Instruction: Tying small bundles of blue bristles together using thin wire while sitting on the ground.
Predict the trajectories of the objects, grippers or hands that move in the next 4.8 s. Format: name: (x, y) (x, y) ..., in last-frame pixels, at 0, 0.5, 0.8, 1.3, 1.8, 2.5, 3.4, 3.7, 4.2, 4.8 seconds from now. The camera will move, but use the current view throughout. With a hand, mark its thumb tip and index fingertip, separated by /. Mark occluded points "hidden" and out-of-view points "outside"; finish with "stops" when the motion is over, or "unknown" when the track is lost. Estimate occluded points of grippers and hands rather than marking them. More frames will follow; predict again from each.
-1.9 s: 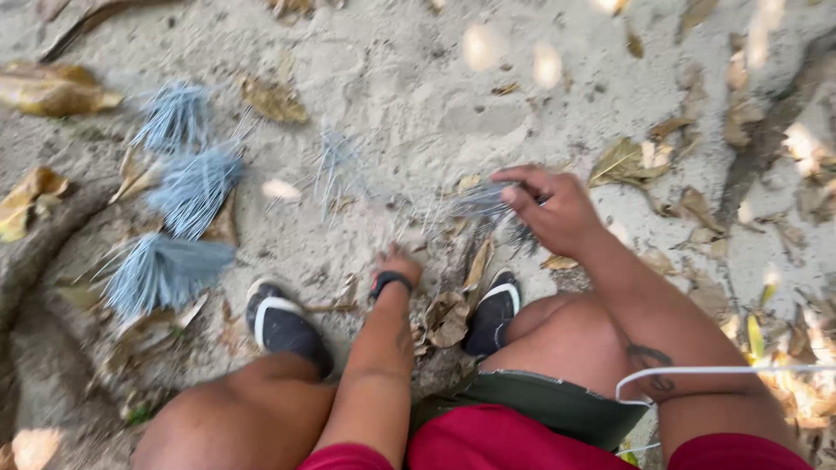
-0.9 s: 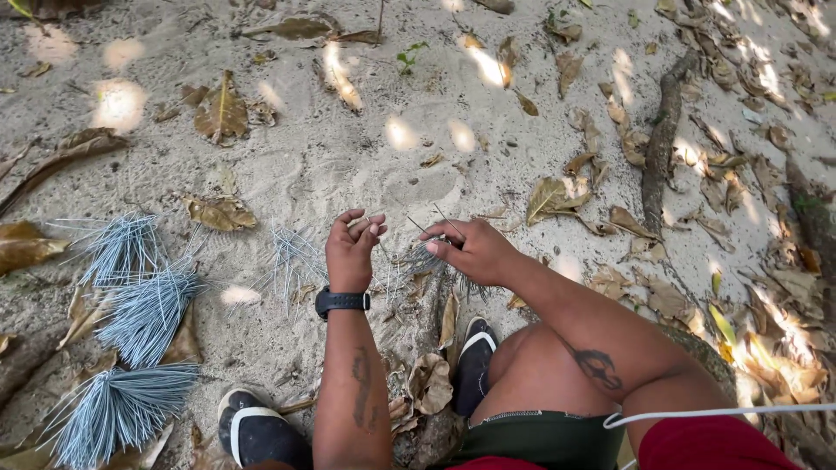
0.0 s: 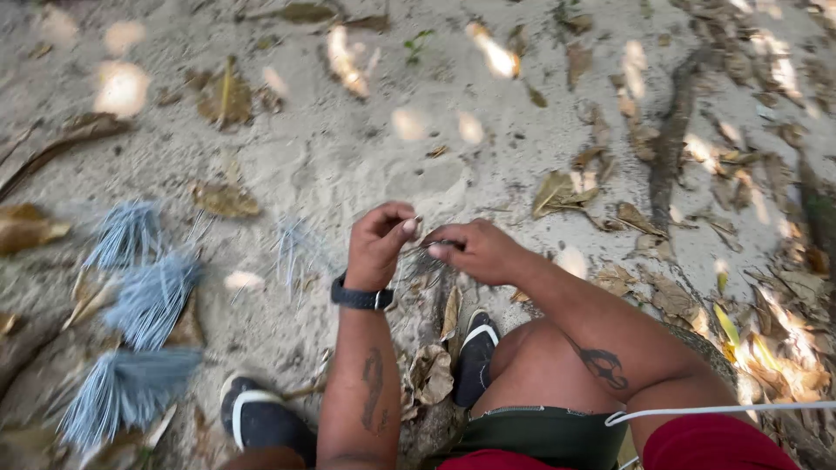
bundle of blue-grey bristles: (438, 256) (440, 255) (430, 257) (416, 265) (420, 258) (427, 258) (424, 254) (424, 255) (430, 262) (436, 255)
left hand: (413, 225)/(409, 218) (422, 239)/(408, 205) (379, 271)/(366, 257) (388, 316)/(387, 305) (390, 315)/(388, 299) (361, 299)/(351, 290) (365, 310)/(360, 306) (370, 272)/(370, 275) (354, 213)/(364, 209) (411, 220)/(411, 226)
right hand: (433, 248)/(428, 249) (433, 248)/(424, 209) (436, 252)/(430, 244) (425, 252)/(417, 252) (428, 250)/(419, 249) (430, 250)/(425, 251) (433, 246)/(427, 245) (434, 247)/(427, 246) (435, 255)/(431, 253) (440, 236)/(430, 218)

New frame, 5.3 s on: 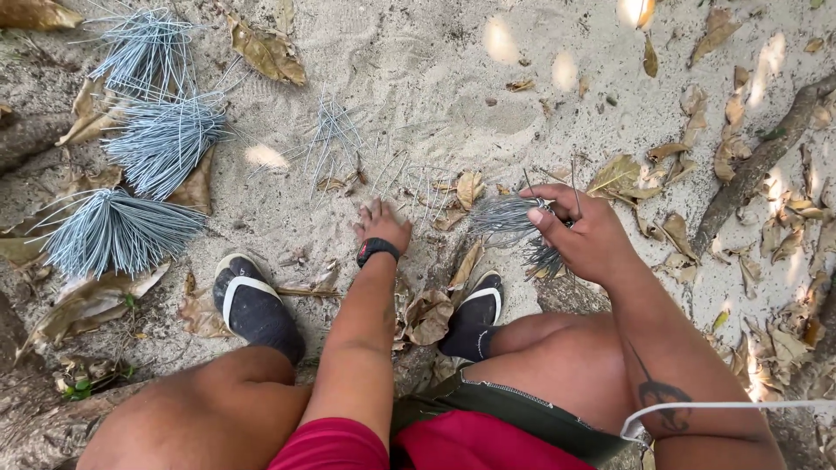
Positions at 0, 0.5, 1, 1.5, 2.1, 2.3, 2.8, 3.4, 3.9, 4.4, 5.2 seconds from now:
bundle of blue-grey bristles: (520, 218) (516, 221) (511, 223) (517, 226) (513, 221) (538, 208) (499, 237) (549, 245) (491, 249) (462, 238) (479, 232)
left hand: (406, 221)/(386, 205) (411, 196)/(408, 187) (423, 244)/(419, 232) (444, 203)/(448, 195) (463, 159)/(461, 155) (473, 127)/(477, 125) (467, 95)/(454, 97) (544, 234)/(565, 181) (390, 187)/(363, 167) (340, 189)/(317, 174) (432, 123)/(471, 114)
right hand: (535, 216)/(524, 198) (530, 218)/(521, 202) (524, 222)/(516, 205) (529, 224)/(520, 208) (526, 224)/(520, 204) (550, 222)/(545, 196) (515, 238)/(507, 211) (551, 237)/(557, 206) (506, 261)/(500, 238) (474, 247)/(471, 230) (489, 239)/(487, 223)

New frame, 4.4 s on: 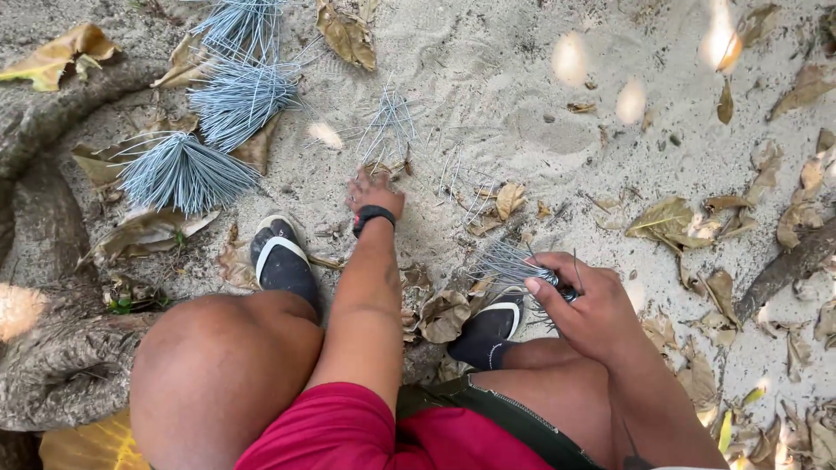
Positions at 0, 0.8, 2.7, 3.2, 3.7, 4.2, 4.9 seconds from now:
bundle of blue-grey bristles: (522, 270) (537, 267) (547, 287) (557, 276) (580, 279) (586, 296) (555, 282)
left hand: (400, 192)/(381, 173) (515, 156)/(554, 154) (467, 162)/(467, 159) (513, 190)/(521, 172) (490, 207)/(492, 193) (460, 233)/(457, 211) (468, 198)/(475, 198)
right hand: (534, 282)/(533, 265) (546, 276)/(546, 260) (562, 291)/(556, 272) (573, 265)/(563, 252) (625, 275)/(611, 251) (620, 302)/(611, 283) (568, 283)/(562, 266)

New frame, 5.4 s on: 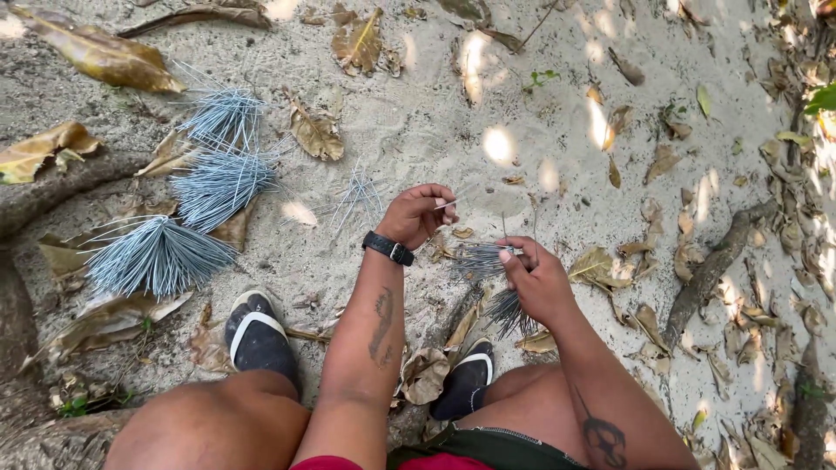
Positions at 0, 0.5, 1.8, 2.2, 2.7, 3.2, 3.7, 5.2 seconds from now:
left hand: (442, 201)/(450, 194) (434, 218)/(447, 213) (418, 215)/(425, 214) (450, 193)/(454, 183) (444, 182)/(448, 177) (463, 187)/(491, 183) (457, 184)/(498, 186) (341, 218)/(338, 216)
right hand: (505, 256)/(497, 246) (527, 244)/(529, 213) (512, 256)/(508, 245) (496, 258)/(489, 249) (509, 245)/(508, 224) (501, 249)/(504, 223) (512, 244)/(518, 218) (507, 258)/(500, 238)

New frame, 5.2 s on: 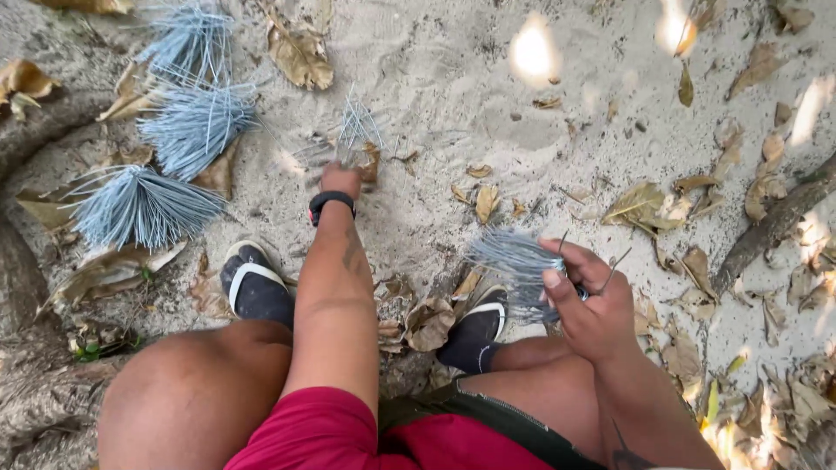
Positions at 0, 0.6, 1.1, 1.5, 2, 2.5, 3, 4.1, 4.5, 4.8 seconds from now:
bundle of blue-grey bristles: (529, 265) (512, 253) (524, 257) (510, 257) (525, 276) (517, 284) (517, 268) (523, 250) (518, 256) (508, 259)
small cluster of loose blue bristles: (357, 124) (360, 120) (372, 76) (392, 151) hidden hidden hidden hidden hidden hidden
left hand: (356, 173)/(353, 169) (375, 147)/(357, 142) (366, 118)/(345, 106) (387, 207)/(381, 206) (451, 171)/(450, 165) (507, 217)/(517, 224) (477, 214)/(490, 221) (391, 241)/(386, 233) (376, 248)/(372, 248) (412, 208)/(406, 201)
right hand: (546, 274)/(540, 245) (532, 263)/(526, 237) (538, 278)/(533, 247) (522, 270)/(516, 242) (527, 276)/(521, 249) (528, 274)/(527, 239) (533, 271)/(541, 227) (536, 257)/(529, 234) (537, 256)/(528, 234) (529, 260)/(519, 239)

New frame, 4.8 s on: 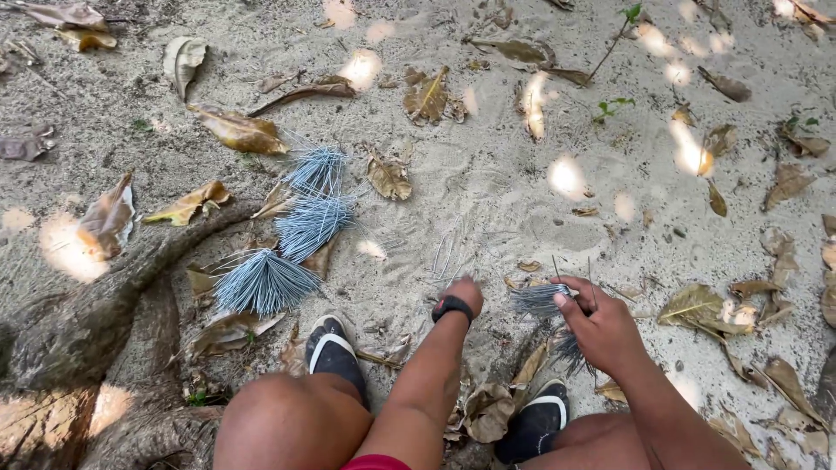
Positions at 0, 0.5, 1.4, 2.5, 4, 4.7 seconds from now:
bundle of blue-grey bristles: (545, 302) (549, 313) (554, 315) (570, 296) (534, 312) (528, 308)
left hand: (473, 293)/(468, 289) (523, 252)/(522, 255) (532, 264)/(536, 256) (496, 251)/(490, 241) (438, 317)/(440, 293) (440, 321)/(440, 316)
right hand: (561, 300)/(552, 286) (562, 309)/(556, 291) (563, 304)/(567, 275) (589, 289)/(596, 263) (549, 319)/(544, 287) (541, 311)/(535, 285)

